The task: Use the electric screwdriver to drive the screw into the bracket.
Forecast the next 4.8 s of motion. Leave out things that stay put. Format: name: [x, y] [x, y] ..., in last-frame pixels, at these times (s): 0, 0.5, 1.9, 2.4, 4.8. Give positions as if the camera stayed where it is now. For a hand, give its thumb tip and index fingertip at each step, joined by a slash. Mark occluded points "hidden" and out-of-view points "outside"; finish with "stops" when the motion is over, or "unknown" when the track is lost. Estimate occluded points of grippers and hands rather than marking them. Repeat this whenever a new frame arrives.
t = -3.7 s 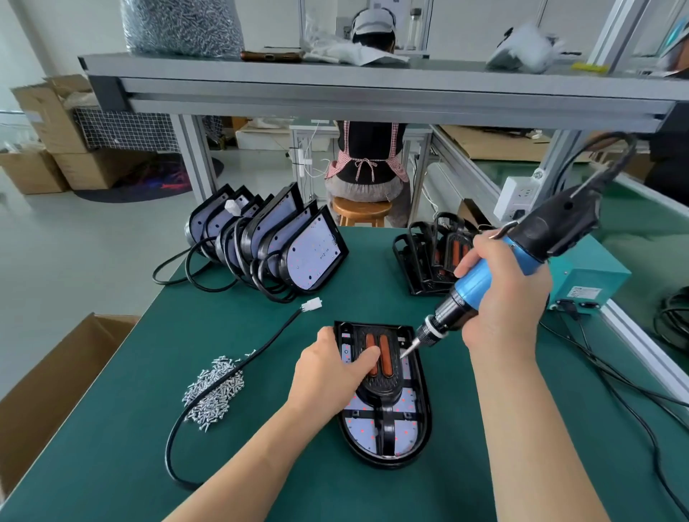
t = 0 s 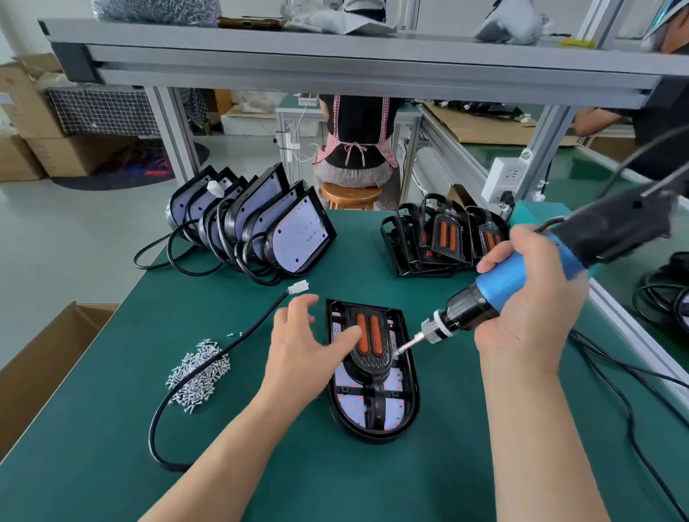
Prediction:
blue and black electric screwdriver: [527, 273] [469, 288] [436, 279] [492, 253] [491, 259]
left hand: [357, 326]/[321, 294] [378, 338]/[335, 326] [377, 335]/[335, 325] [376, 333]/[335, 325] [333, 322]/[332, 293]
right hand: [510, 234]/[519, 243] [442, 262]/[453, 266] [403, 269]/[413, 279] [460, 224]/[471, 224] [469, 220]/[476, 230]

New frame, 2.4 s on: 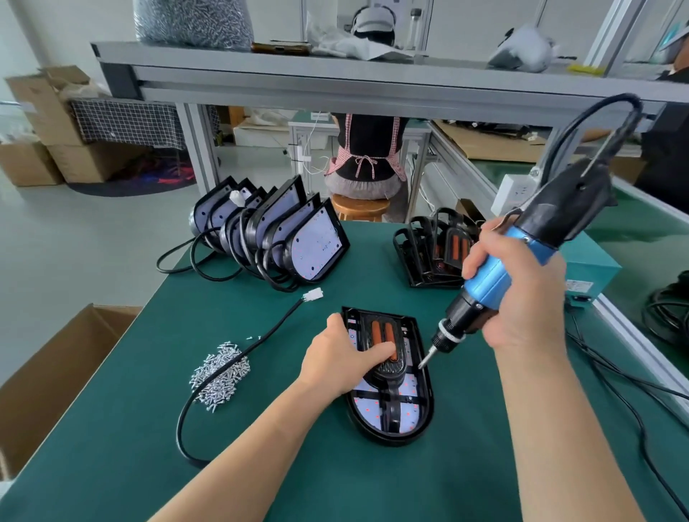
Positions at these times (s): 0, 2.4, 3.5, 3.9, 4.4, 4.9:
blue and black electric screwdriver: [508, 265] [507, 270] [410, 280] [403, 285] [409, 290] [435, 268]
left hand: [391, 340]/[351, 332] [353, 327]/[352, 300] [377, 342]/[357, 341] [372, 341]/[355, 342] [375, 341]/[355, 342] [308, 300]/[302, 311]
right hand: [478, 237]/[489, 237] [486, 233]/[493, 243] [383, 259]/[392, 257] [375, 274]/[386, 281] [375, 272]/[383, 264] [402, 251]/[413, 243]

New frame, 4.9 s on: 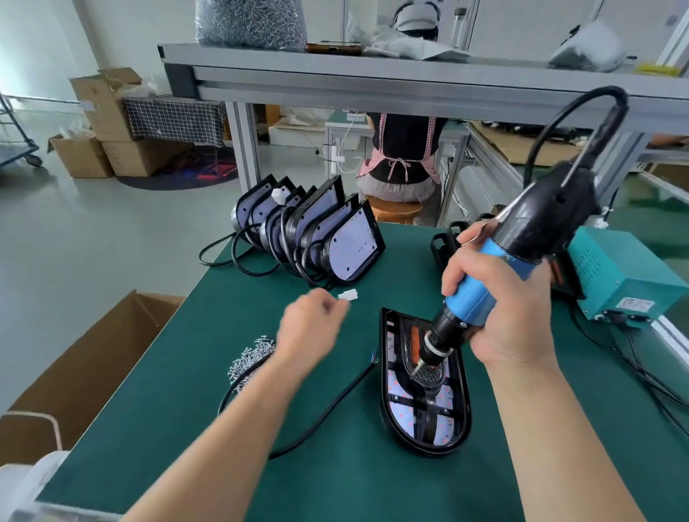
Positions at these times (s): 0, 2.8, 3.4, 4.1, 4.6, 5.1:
blue and black electric screwdriver: [493, 278] [565, 254] [516, 225] [463, 227] [451, 226] [456, 230]
small silver screw: hidden [409, 329] [410, 316] [394, 321] stops
left hand: [345, 301]/[338, 311] [404, 336]/[406, 330] [422, 343]/[374, 319] [423, 342]/[393, 324] [423, 340]/[389, 320] [420, 345]/[395, 328]
right hand: [456, 257]/[470, 249] [526, 218]/[533, 226] [486, 207]/[499, 207] [435, 218]/[446, 217] [423, 219]/[431, 218] [422, 230]/[434, 229]

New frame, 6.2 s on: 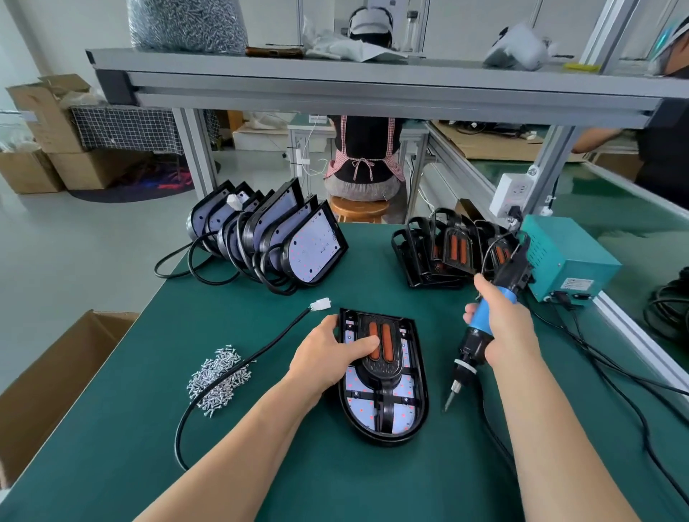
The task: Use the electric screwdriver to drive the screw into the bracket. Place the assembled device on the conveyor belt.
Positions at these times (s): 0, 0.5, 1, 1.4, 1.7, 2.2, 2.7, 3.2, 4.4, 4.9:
blue and black electric screwdriver: [492, 310] [492, 327] [508, 337] stops
assembled lamp with bracket and cable: [383, 375] [384, 374] [381, 373] [387, 332] [370, 320] [366, 318] [481, 273] outside outside outside
left hand: [382, 339]/[361, 324] [289, 320]/[281, 313] [295, 318]/[290, 319] [316, 272]/[326, 275] [338, 282]/[342, 287] [341, 292]/[363, 295] [378, 341]/[383, 336] [375, 344]/[384, 338] [384, 345]/[388, 340] [384, 346]/[389, 343]
right hand: [475, 273]/[478, 292] [475, 315]/[503, 324] [412, 358]/[423, 337] [412, 338]/[405, 353] [395, 320]/[384, 329] [370, 319]/[383, 305] [470, 281]/[489, 268] [678, 301]/outside outside unknown

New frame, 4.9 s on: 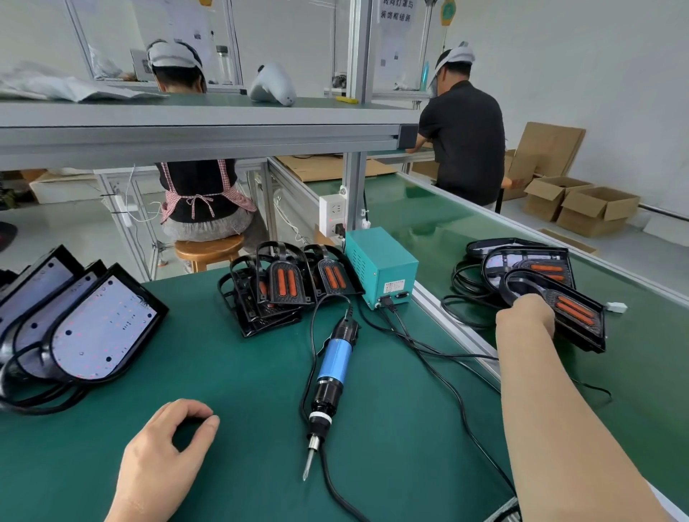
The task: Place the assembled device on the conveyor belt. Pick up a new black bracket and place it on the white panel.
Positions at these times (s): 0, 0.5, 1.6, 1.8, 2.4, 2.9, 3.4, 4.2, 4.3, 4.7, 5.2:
assembled lamp with bracket and cable: [548, 314] [544, 326] [465, 333] stops
black bracket with orange strips: [283, 277] [283, 277] [288, 271] [288, 269] [218, 293] [242, 319] [265, 344] [242, 333] [240, 333] [243, 332] [214, 342]
white panel in black housing with cable: [104, 326] [104, 326] [104, 326] [104, 326] [104, 326] [104, 326] [104, 326] [117, 321] [120, 322] [151, 352] [189, 412]
left hand: [216, 424]/[216, 421] [214, 425]/[215, 424] [209, 422]/[209, 426] [209, 419]/[208, 425] [196, 409]/[202, 423] unknown

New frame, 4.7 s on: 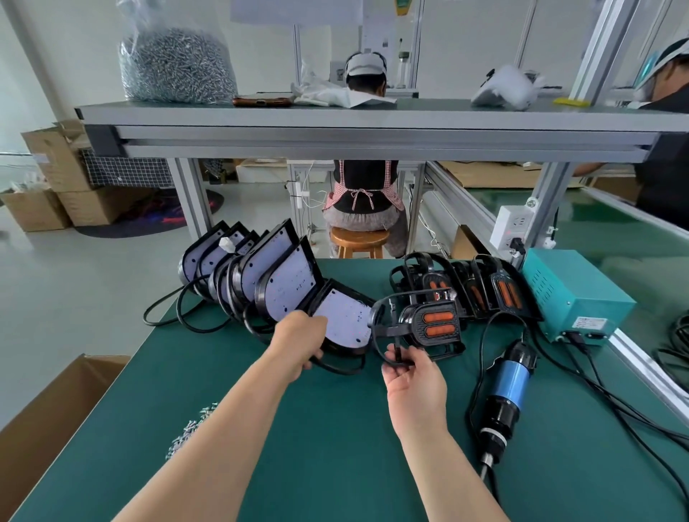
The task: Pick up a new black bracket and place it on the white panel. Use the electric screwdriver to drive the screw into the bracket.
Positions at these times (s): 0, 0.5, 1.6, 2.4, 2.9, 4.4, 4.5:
blue and black electric screwdriver: [509, 384] [509, 384] [509, 384] [509, 384] [509, 384] [534, 369] [539, 366]
black bracket with orange strips: [420, 325] [399, 329] [387, 398] [381, 402] [380, 402] [384, 408] [384, 408]
white panel in black housing with cable: [340, 319] [368, 381] [385, 407] [380, 409] [380, 409] [384, 418] [384, 418]
left hand: [315, 323]/[316, 332] [339, 409]/[335, 411] [347, 368]/[354, 378] [334, 372]/[343, 385] [231, 468]/[234, 460] [366, 399]/[381, 399] [374, 400]/[390, 399]
right hand: [405, 349]/[405, 346] [428, 337]/[410, 344] [425, 390]/[418, 370] [412, 396]/[407, 357] [416, 398]/[408, 355] [514, 347]/[522, 357] [521, 337]/[525, 343]

